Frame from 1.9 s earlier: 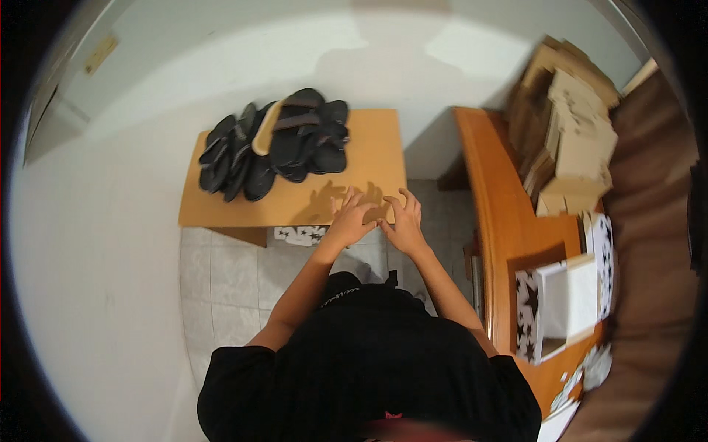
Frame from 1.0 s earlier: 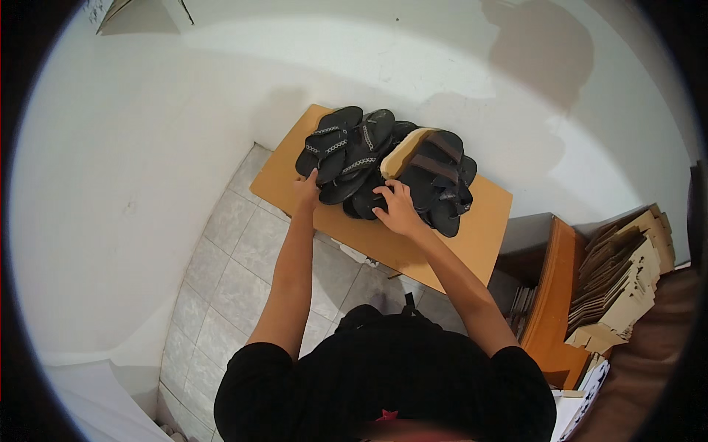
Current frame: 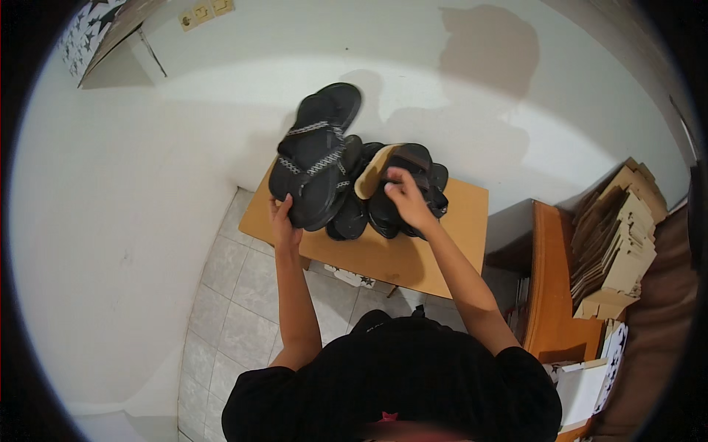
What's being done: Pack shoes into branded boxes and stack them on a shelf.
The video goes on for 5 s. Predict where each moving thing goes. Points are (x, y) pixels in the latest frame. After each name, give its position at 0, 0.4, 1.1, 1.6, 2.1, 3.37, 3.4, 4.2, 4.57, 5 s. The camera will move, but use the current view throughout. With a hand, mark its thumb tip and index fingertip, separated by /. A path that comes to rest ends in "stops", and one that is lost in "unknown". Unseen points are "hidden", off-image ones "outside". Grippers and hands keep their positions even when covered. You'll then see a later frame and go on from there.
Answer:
black flip-flop with patterned strap: (302, 161) (476, 223) (589, 335) (592, 359) (580, 374) (563, 414) (562, 411) (548, 406) (550, 424) (550, 424)
black flip-flop with patterned strap: (330, 138) (509, 221) (579, 415) (556, 400) (548, 402) (546, 388) (546, 388) hidden hidden hidden
left hand: (291, 196)/(281, 186) (430, 226)/(432, 199) (568, 323)/(569, 323) (583, 344)/(579, 348) (574, 351)/(571, 356) (569, 364)/(578, 355) (566, 367)/(578, 357) (563, 379)/(579, 369) (560, 393)/(578, 384) (564, 394)/(580, 387)
right hand: (388, 188)/(391, 171) (549, 218)/(543, 210) outside/(579, 441) (552, 426)/(556, 427) (544, 425)/(550, 430) (557, 440)/outside (555, 437)/(558, 440) (533, 422)/(539, 438) (542, 441)/outside outside

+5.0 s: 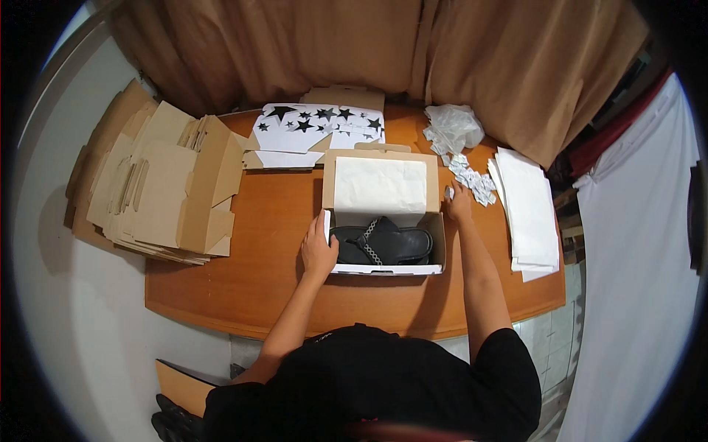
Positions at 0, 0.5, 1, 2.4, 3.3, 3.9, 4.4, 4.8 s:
white tissue paper sheet: (381, 188) (381, 188) (379, 188) (376, 252) (380, 268) (380, 268) (380, 268) hidden
small white silica gel packet: (450, 192) (462, 203) (383, 236) hidden hidden hidden hidden hidden
left hand: (330, 237)/(319, 211) (333, 237)/(320, 210) (328, 240)/(321, 207) (381, 279)/(362, 261) (394, 275)/(394, 263) (367, 280)/(371, 267) (359, 290)/(366, 276) (354, 287)/(366, 276)
right hand: (446, 197)/(452, 184) (456, 201)/(464, 197) (407, 214)/(418, 201) (374, 261)/(383, 255) (437, 236)/(432, 227) (441, 190)/(445, 184) (434, 250)/(433, 234) (406, 271)/(418, 253)

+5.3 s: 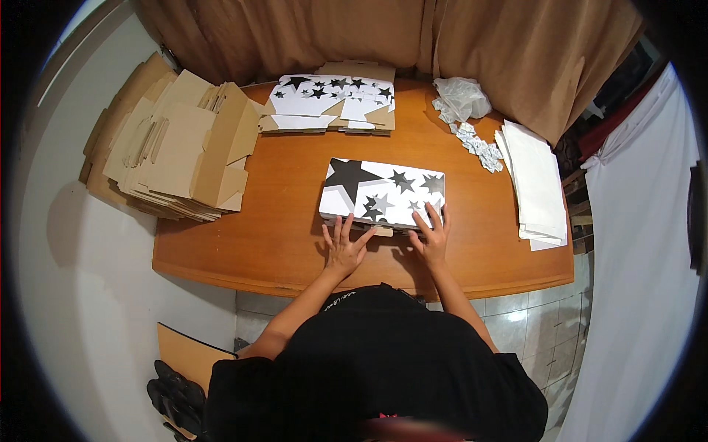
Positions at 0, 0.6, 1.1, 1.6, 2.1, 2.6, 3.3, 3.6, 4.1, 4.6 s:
white star-patterned shoebox: (383, 196) (382, 196) (384, 195) (382, 196) (376, 205) (361, 231) (271, 359) (214, 422) outside hidden
left hand: (364, 244)/(374, 230) (366, 241)/(375, 229) (364, 238)/(373, 225) (366, 238)/(375, 222) (368, 236)/(360, 217) (351, 266)/(341, 254) (273, 394)/(260, 361) outside/(237, 432) outside unknown
right hand: (412, 230)/(416, 215) (387, 238)/(386, 231) (386, 230)/(386, 225) (386, 220)/(388, 206) (431, 196)/(437, 192) (396, 251)/(392, 234) (318, 409)/(316, 352) outside/(250, 425) outside unknown

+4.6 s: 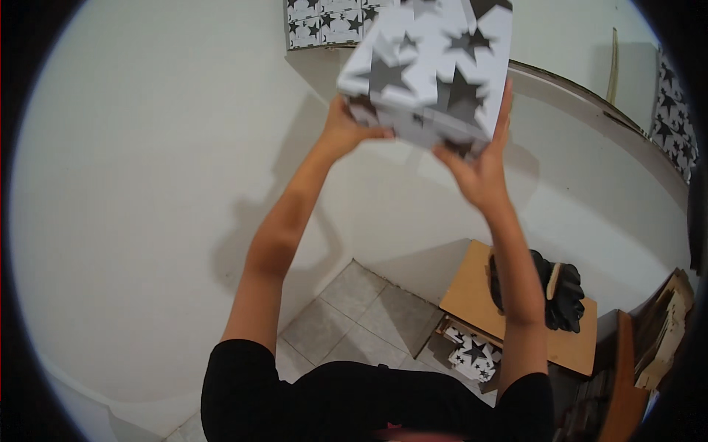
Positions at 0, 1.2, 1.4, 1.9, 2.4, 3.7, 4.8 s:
left hand: (390, 132)/(365, 92) outside outside outside outside (496, 11)/(497, 1) unknown
right hand: (429, 145)/(502, 80) outside outside outside outside (536, 114)/(543, 80) unknown

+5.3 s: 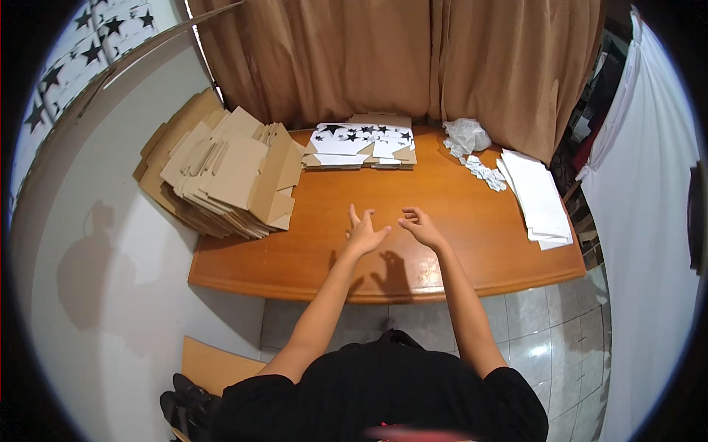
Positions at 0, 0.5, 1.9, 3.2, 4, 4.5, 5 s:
white star-patterned folding shoebox: (361, 145) (361, 145) (381, 137) (370, 209) (380, 214) stops
left hand: (388, 228)/(368, 210) (400, 200)/(384, 190) (389, 130)/(391, 128) (302, 217)/(305, 209) (351, 233)/(318, 204) (353, 237)/(333, 204) (355, 232)/(341, 196)
right hand: (396, 221)/(400, 210) (403, 180)/(411, 175) (432, 146)/(432, 139) (405, 177)/(400, 172) (429, 220)/(439, 214) (436, 209)/(443, 192) (423, 226)/(430, 207)

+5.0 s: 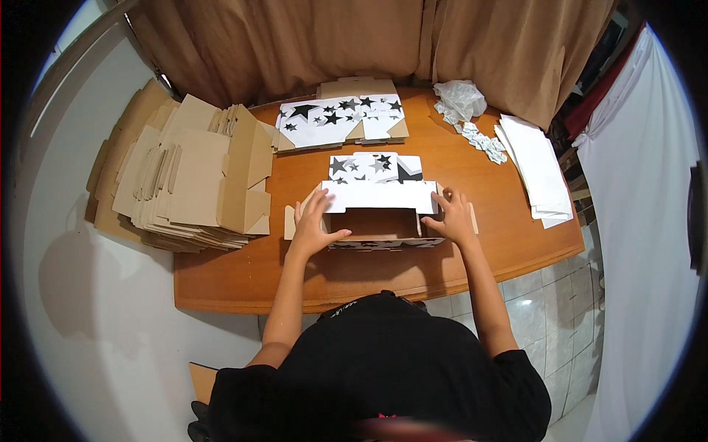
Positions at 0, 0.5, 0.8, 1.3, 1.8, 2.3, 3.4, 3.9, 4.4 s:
white star-patterned folding shoebox: (381, 211) (386, 215) (386, 216) (382, 216) (380, 212) (380, 211) (384, 210) (381, 208) (377, 188)
left hand: (352, 237)/(329, 192) (357, 255)/(350, 212) (356, 270)/(359, 217) (357, 260)/(343, 208) (344, 226)/(335, 204) (360, 236)/(356, 228) (353, 215)/(329, 195) (346, 212)/(319, 200) (339, 202)/(313, 188)
right hand: (429, 219)/(436, 196) (476, 199)/(469, 204) (428, 216)/(436, 195) (417, 216)/(434, 185) (406, 215)/(423, 175) (405, 213)/(423, 178) (414, 214)/(437, 185) (415, 207)/(438, 187) (422, 204)/(437, 194)

